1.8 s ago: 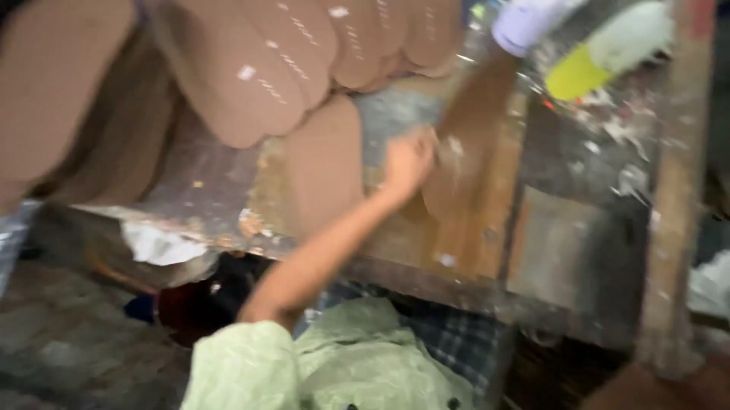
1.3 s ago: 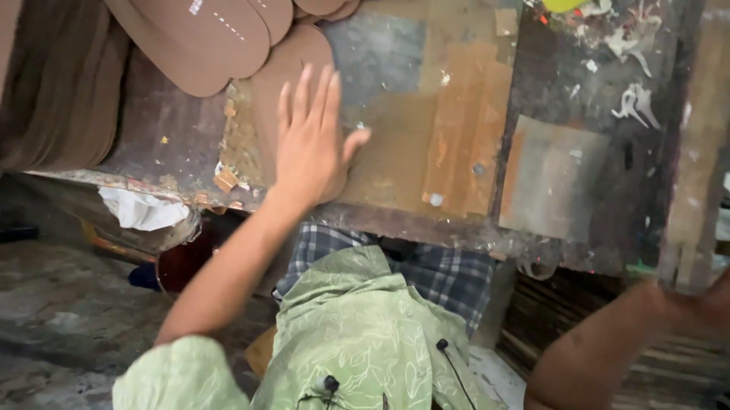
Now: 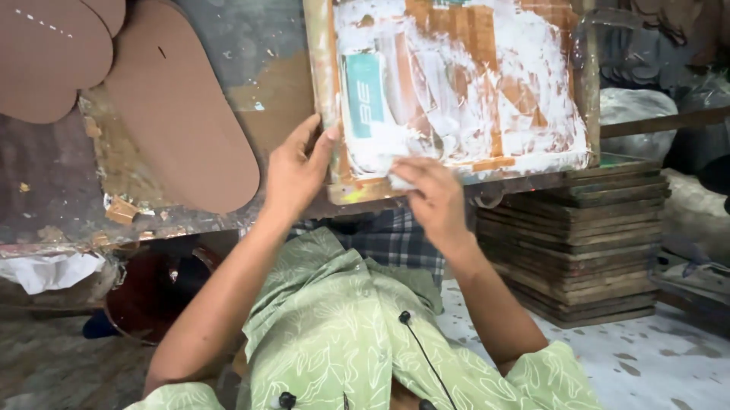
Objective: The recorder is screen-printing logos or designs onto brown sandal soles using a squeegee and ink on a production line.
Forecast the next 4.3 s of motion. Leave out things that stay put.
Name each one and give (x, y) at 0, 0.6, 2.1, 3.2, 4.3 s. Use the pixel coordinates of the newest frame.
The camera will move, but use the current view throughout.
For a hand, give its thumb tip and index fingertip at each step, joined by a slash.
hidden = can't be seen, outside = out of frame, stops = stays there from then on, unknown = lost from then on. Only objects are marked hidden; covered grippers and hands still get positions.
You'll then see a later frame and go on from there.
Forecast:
wooden screen-printing frame: (454, 63) (448, 57) (626, 39) (552, 77) (451, 69)
small ink-covered squeegee: (404, 177) (377, 154) hidden (579, 123) (389, 184)
left hand: (336, 131)/(319, 115) (336, 160)/(315, 131) unknown
right hand: (412, 183)/(396, 166) (378, 154)/(362, 151) (687, 178)/(671, 196) (605, 166)/(620, 146) (400, 202)/(379, 181)

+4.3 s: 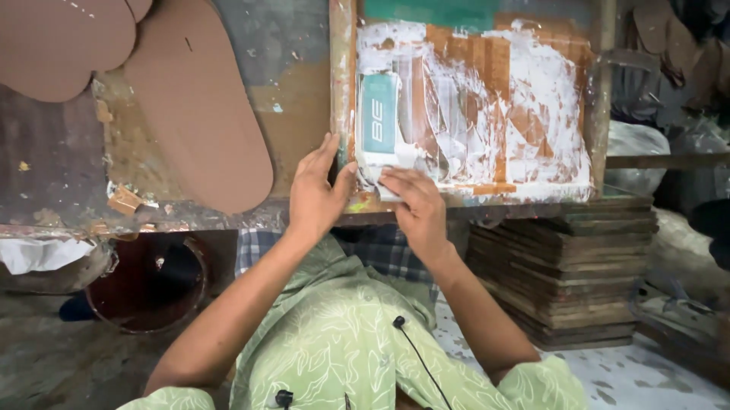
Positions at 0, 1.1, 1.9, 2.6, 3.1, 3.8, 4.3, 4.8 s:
wooden screen-printing frame: (468, 74) (633, 58) (618, 82) (491, 71) (475, 71) (498, 59) (637, 68) (639, 52)
small ink-covered squeegee: (394, 182) hidden (698, 146) (461, 154) (397, 90) (448, 140) (682, 175) (698, 165)
brown sandal sole: (202, 102) (202, 102) (379, 29) (360, 47) (360, 47) (360, 47) (397, 82) hidden
right hand: (402, 201)/(385, 178) (660, 216)/(659, 208) (697, 186)/(724, 164) (468, 171)/(461, 152) (409, 110)/(400, 94) (459, 178)/(455, 156) (673, 220)/(691, 196) (682, 203)/(664, 220)

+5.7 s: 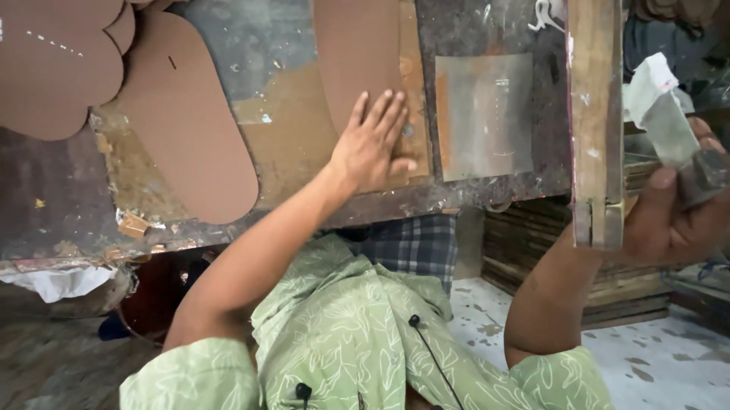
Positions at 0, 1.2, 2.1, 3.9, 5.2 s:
wooden screen-printing frame: (597, 74) (431, 73) (436, 64) (609, 6) (435, 61)
small ink-covered squeegee: (671, 128) (428, 161) (363, 80) hidden (386, 174)
left hand: (415, 166)/(403, 106) (311, 145)/(309, 131) (326, 161)/(315, 141) (291, 184)/(253, 142) (328, 152)/(305, 132)
right hand: (676, 173)/(697, 146) (425, 173)/(424, 151) (375, 92)/(360, 82) (676, 159)/(674, 151) (391, 181)/(376, 164)

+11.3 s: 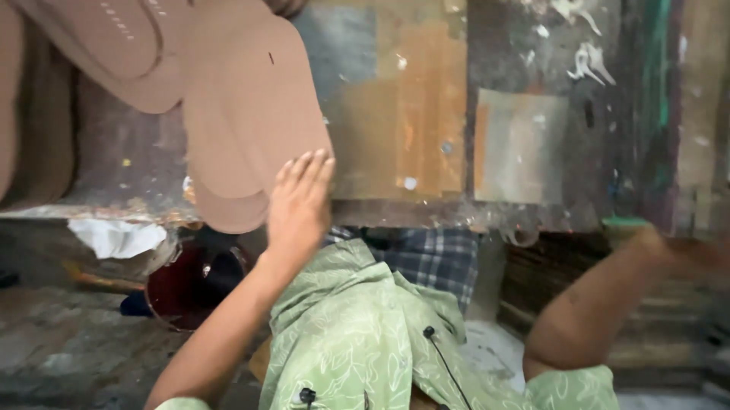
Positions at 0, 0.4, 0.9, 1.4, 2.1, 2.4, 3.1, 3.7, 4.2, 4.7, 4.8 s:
wooden screen-printing frame: hidden (681, 126) (691, 128) (707, 130) (690, 133) (549, 106) (502, 108) (515, 102) (607, 101) (635, 62) (633, 58)
small ink-covered squeegee: hidden outside outside outside outside (527, 160) (429, 132) (441, 184) (669, 162) (698, 172) (701, 163)
brown sandal sole: (279, 108) (423, 75) (422, 96) (433, 62) (437, 89) (435, 89) hidden hidden (424, 101) outside outside
left hand: (327, 192)/(331, 161) (459, 168)/(450, 119) (456, 188)/(454, 147) (440, 137)/(459, 115) (437, 201)/(453, 176) (442, 150)/(435, 113) (386, 180)/(374, 146) (405, 174)/(395, 140) (398, 94)/(388, 89) unknown

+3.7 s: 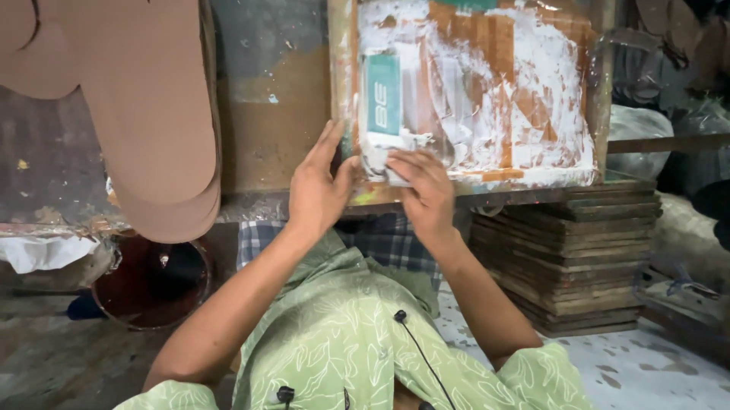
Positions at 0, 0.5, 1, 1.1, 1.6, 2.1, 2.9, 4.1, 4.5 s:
wooden screen-printing frame: (471, 66) (573, 58) (603, 8) (601, 4) (617, 53) (620, 86) (616, 90) (469, 69) (469, 69)
small ink-covered squeegee: (397, 167) (638, 133) (669, 142) (673, 132) (691, 129) (704, 140) (693, 143) (394, 80) (397, 168)
brown sandal sole: hidden (374, 69) outside outside hidden hidden hidden hidden hidden
brown sandal sole: (152, 71) (152, 71) (152, 71) (152, 71) (297, 99) (382, 60) (385, 66) hidden hidden
left hand: (356, 160)/(340, 121) (344, 63)/(332, 58) unknown
right hand: (407, 182)/(394, 161) (640, 179)/(665, 157) (663, 181)/(689, 152) (667, 168)/(686, 144) (692, 166)/(721, 140) (709, 184)/outside (703, 175)/outside (402, 92)/(392, 80) (409, 181)/(395, 163)

